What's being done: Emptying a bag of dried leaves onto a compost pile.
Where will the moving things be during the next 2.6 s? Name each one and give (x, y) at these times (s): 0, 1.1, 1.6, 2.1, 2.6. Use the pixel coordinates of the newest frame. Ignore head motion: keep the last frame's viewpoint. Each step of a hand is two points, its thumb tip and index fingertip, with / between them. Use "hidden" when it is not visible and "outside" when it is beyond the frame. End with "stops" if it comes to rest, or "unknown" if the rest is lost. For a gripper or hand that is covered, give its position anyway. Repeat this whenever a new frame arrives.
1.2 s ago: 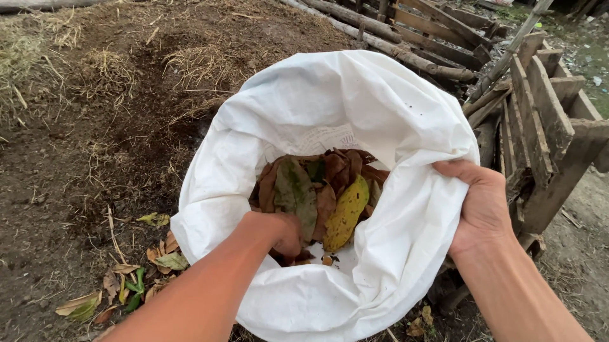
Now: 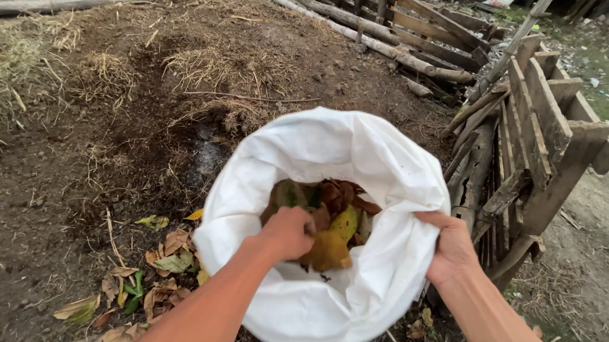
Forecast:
white sack of dried leaves: (322, 225) (407, 191) (395, 187) (355, 180) (338, 175)
large yellow-orange leaf: (326, 251) (81, 149) outside hidden hidden
left hand: (304, 245)/(309, 240) (70, 163)/(65, 161) (151, 168)/(118, 170) (332, 199)/(331, 176) (329, 239)/(306, 202)
right hand: (412, 212)/(410, 195) (487, 188)/(485, 167) (469, 172)/(469, 151) (442, 158)/(438, 138) (432, 145)/(426, 123)

